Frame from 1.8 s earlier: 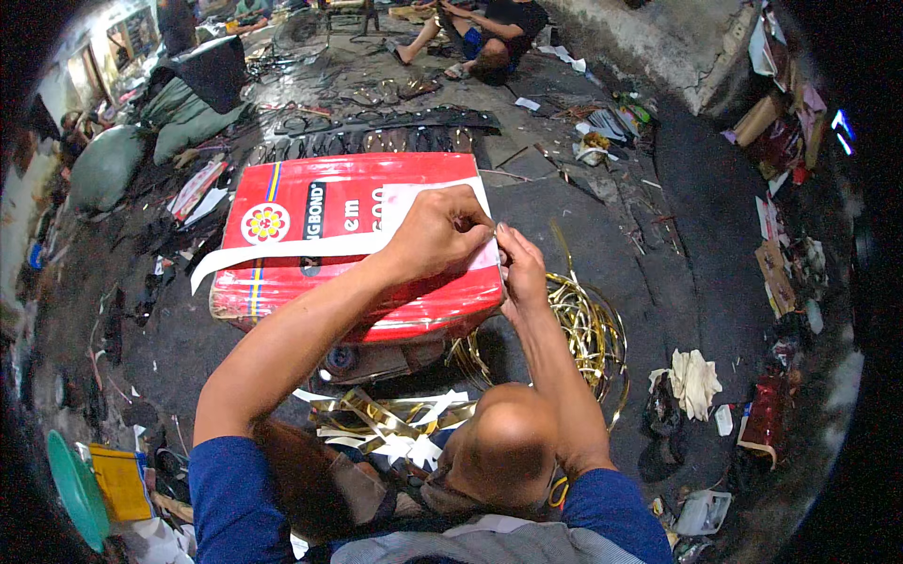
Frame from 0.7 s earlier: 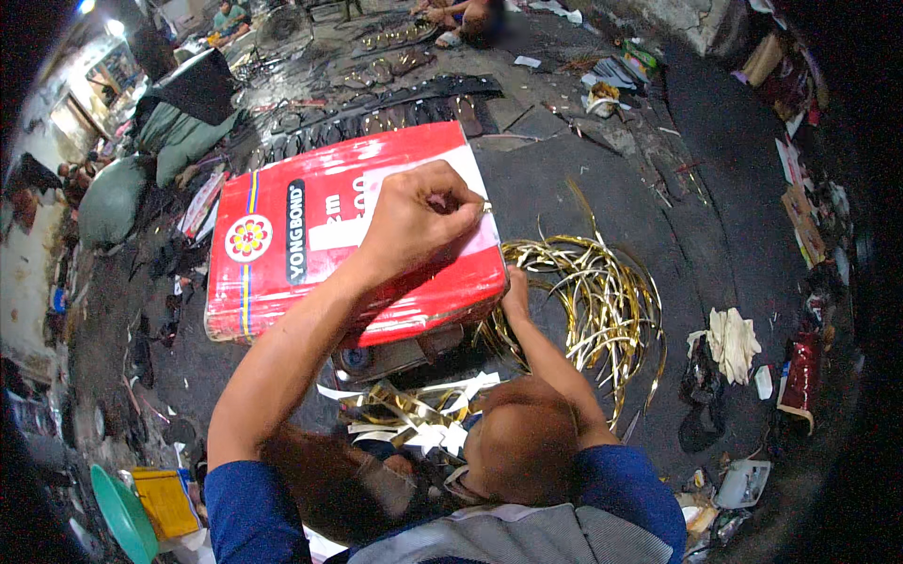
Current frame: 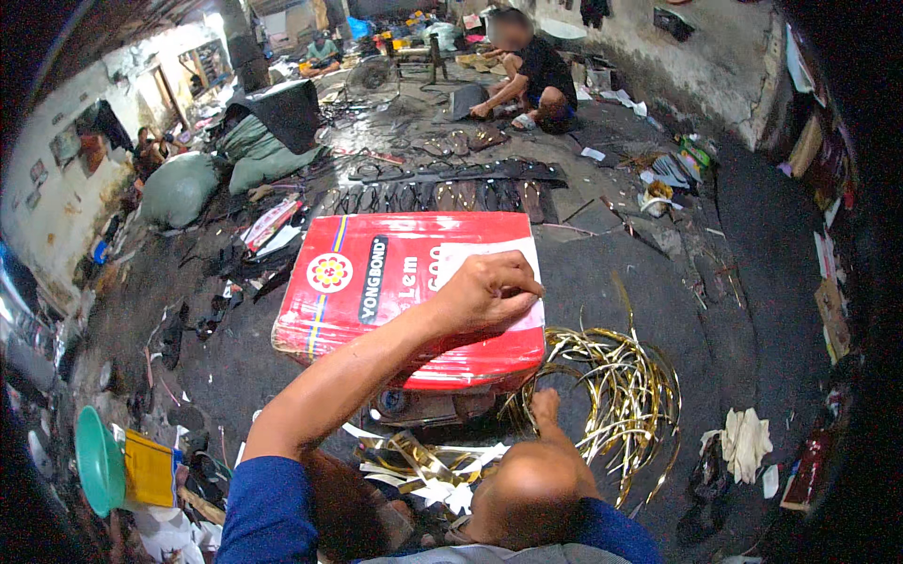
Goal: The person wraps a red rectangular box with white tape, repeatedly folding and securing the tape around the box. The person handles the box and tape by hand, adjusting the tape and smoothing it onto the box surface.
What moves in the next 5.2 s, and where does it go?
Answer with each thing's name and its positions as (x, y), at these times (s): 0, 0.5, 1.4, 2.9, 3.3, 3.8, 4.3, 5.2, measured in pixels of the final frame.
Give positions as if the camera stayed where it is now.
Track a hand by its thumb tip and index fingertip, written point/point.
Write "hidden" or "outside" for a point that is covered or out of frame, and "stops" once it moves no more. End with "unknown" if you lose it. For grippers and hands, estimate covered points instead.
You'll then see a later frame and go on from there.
white-backed gold tape strip: (536, 367) (537, 386) hidden hidden hidden hidden hidden hidden
white-backed gold tape strip: hidden hidden (453, 461) (370, 303) (375, 300) (373, 295) (381, 296) (381, 304)
left hand: (530, 298)/(536, 295) (523, 304)/(538, 295) (544, 336)/(551, 305) (514, 301)/(507, 287) (508, 305)/(504, 297) (509, 301)/(507, 295) (509, 289)/(507, 287) (522, 286)/(519, 287)
right hand: (527, 390)/(536, 385) (544, 392)/(554, 386) (493, 478)/(492, 473) (521, 300)/(529, 283) (527, 305)/(528, 292) (532, 296)/(533, 283) (530, 288)/(543, 275) (547, 251)/(538, 276)

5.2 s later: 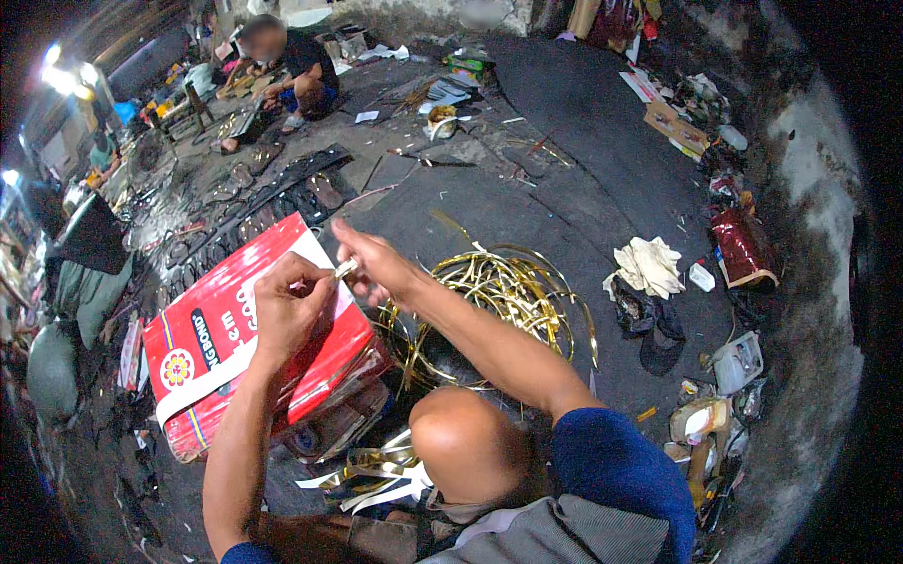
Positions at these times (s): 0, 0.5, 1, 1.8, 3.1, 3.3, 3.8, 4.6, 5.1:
white-backed gold tape strip: (226, 372) (234, 370) (369, 314) (394, 334) hidden hidden hidden hidden hidden
white-backed gold tape strip: hidden hidden hidden hidden (411, 459) (408, 455) (395, 429) (421, 417) (227, 385)
left hand: (326, 279)/(323, 282) (329, 281)/(324, 287) (330, 283)/(327, 285) (327, 296)/(336, 283) (376, 335)/(360, 301) (396, 432)/(384, 419) (406, 459)/(368, 422) (410, 499)/(423, 494) (170, 479)/(180, 491)
right hand: (327, 236)/(336, 261) (347, 255)/(341, 258) (399, 340)/(406, 338) (430, 350)/(436, 339) (432, 450)/(436, 449) (421, 444)/(425, 443) (404, 438)/(403, 429) (464, 212)/(463, 187) (342, 250)/(348, 246)

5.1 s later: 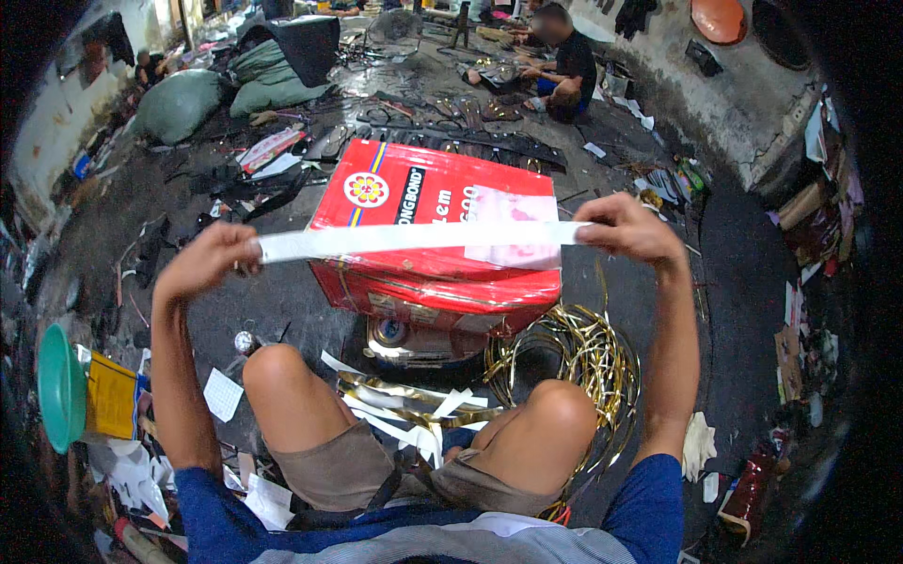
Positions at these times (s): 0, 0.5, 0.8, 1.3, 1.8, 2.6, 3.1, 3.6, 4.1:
white-backed gold tape strip: (416, 237) (403, 225) (407, 228) (398, 219) (408, 222) (422, 230) (411, 233) (531, 296) (500, 315)
left hand: (263, 252)/(256, 269) (519, 243)/(517, 220) (525, 250)/(521, 242) (529, 250)/(524, 243) (522, 240)/(518, 237) (552, 243)/(545, 243) (542, 241)/(536, 242) (546, 244)/(543, 243) (525, 241)/(524, 239)
right hand: (580, 235)/(578, 236) (525, 244)/(538, 226) (540, 253)/(546, 245) (546, 253)/(546, 239) (543, 246)/(561, 237) (574, 241)/(554, 259) (548, 235)/(537, 248) (501, 336)/(501, 339) (487, 360)/(486, 365)

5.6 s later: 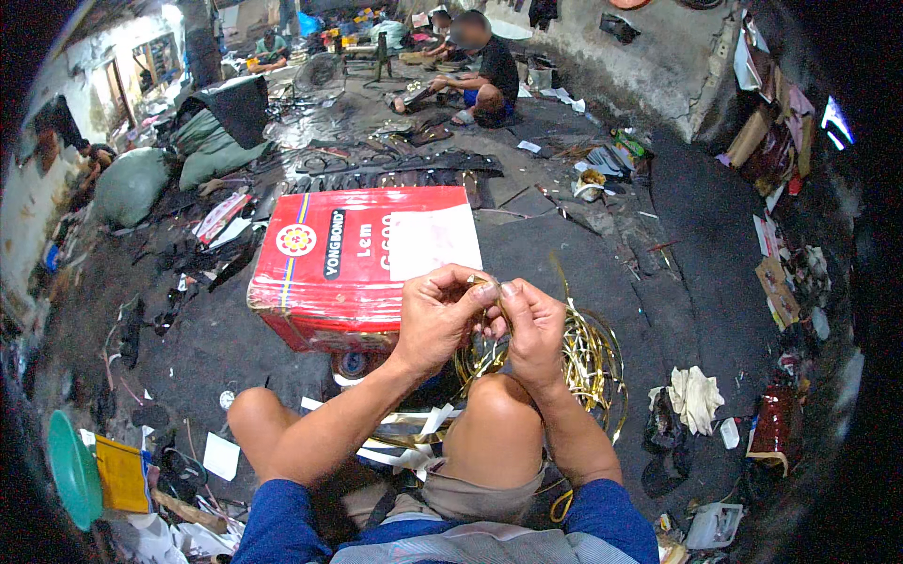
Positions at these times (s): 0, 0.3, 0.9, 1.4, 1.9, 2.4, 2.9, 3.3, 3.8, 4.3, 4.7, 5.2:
white-backed gold tape strip: (494, 299) (489, 295) (492, 301) (522, 295) (479, 258) hidden hidden hidden hidden hidden hidden hidden
white-backed gold tape strip: hidden hidden hidden hidden hidden hidden hidden (423, 444) (455, 359) (362, 254) (332, 262) (333, 260)
left hand: (492, 287)/(493, 283) (485, 284)/(467, 265) (478, 304)/(470, 299) (451, 268)/(449, 255) (452, 269)/(461, 259) (466, 289)/(475, 239) (476, 287)/(483, 231) (463, 295)/(476, 245) (458, 398)/(451, 320) (242, 277)/(239, 285) (431, 249)/(427, 220) (451, 263)/(447, 257)
right hand: (506, 283)/(488, 309) (495, 283)/(490, 310) (502, 289)/(495, 315) (470, 243)/(486, 264) (472, 242)/(487, 262) (506, 251)/(487, 252) (544, 266)/(550, 265) (480, 431)/(486, 427) (458, 381)/(440, 360) (476, 236)/(480, 240) (454, 246)/(457, 240) (463, 262)/(462, 251)

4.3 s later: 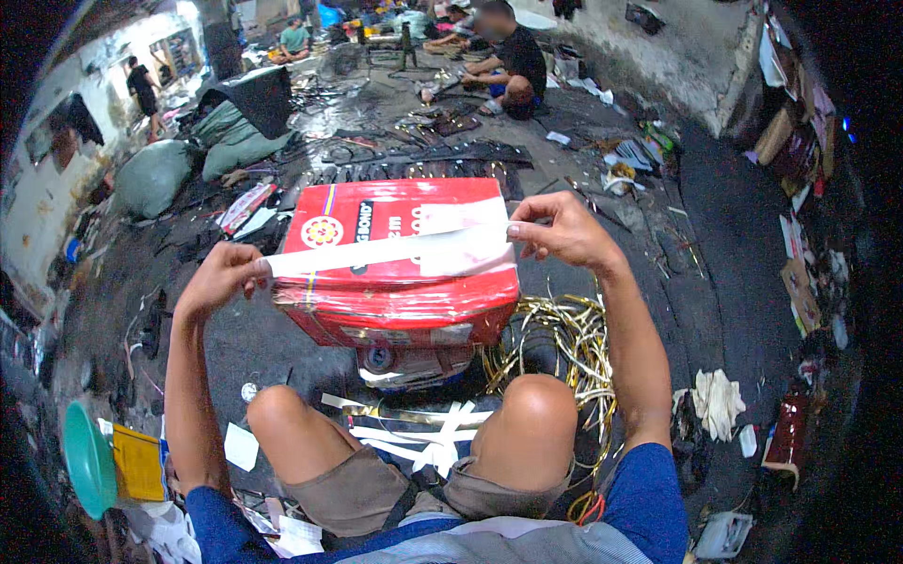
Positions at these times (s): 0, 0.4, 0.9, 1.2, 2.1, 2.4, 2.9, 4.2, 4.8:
white-backed gold tape strip: (388, 250) (357, 257) (358, 255) (364, 246) (401, 228) (408, 230) (377, 251) (497, 325) (521, 394)
left hand: (264, 272)/(261, 281) (459, 244)/(455, 214) (479, 259)/(475, 252) (479, 253)/(474, 241) (500, 238)/(496, 236) (525, 239)/(519, 236) (505, 235)/(503, 235) (499, 249)/(502, 245) (504, 256)/(511, 234)
right hand: (506, 232)/(510, 236) (483, 242)/(486, 235) (492, 258)/(491, 247) (498, 252)/(495, 237) (533, 217)/(532, 217) (552, 233)/(547, 228) (515, 194)/(520, 212) (502, 362)/(503, 364) (541, 367)/(544, 366)

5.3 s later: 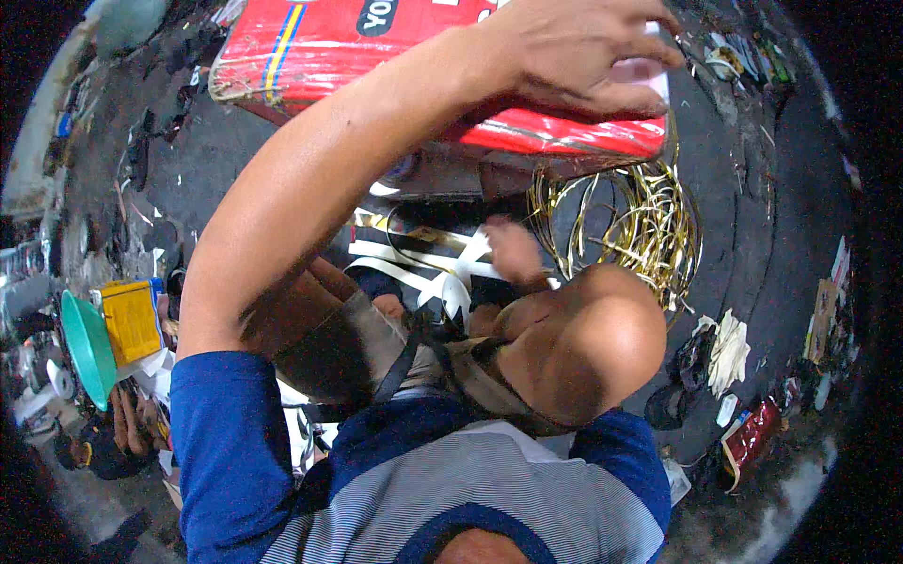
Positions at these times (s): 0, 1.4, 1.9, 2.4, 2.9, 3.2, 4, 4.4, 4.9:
white-backed gold tape strip: hidden (374, 31) (379, 17) (395, 1) (387, 2) (386, 4) (417, 14) (425, 11) (413, 25)
left hand: (660, 104)/(677, 63) (247, 7)/outside (592, 45)/(587, 36) (593, 54)/(586, 47) (590, 56)/(583, 46) (592, 50)/(584, 43) (627, 58)/(617, 55) (628, 54)/(621, 53) (624, 51)/(617, 52)
right hand: (495, 239)/(499, 236) (617, 39)/(617, 19) (616, 53)/(623, 44) (618, 67)/(626, 60) (616, 75)/(621, 62) (617, 66)/(624, 55) (646, 49)/(640, 78) (685, 50)/(653, 64) (614, 60)/(606, 75)

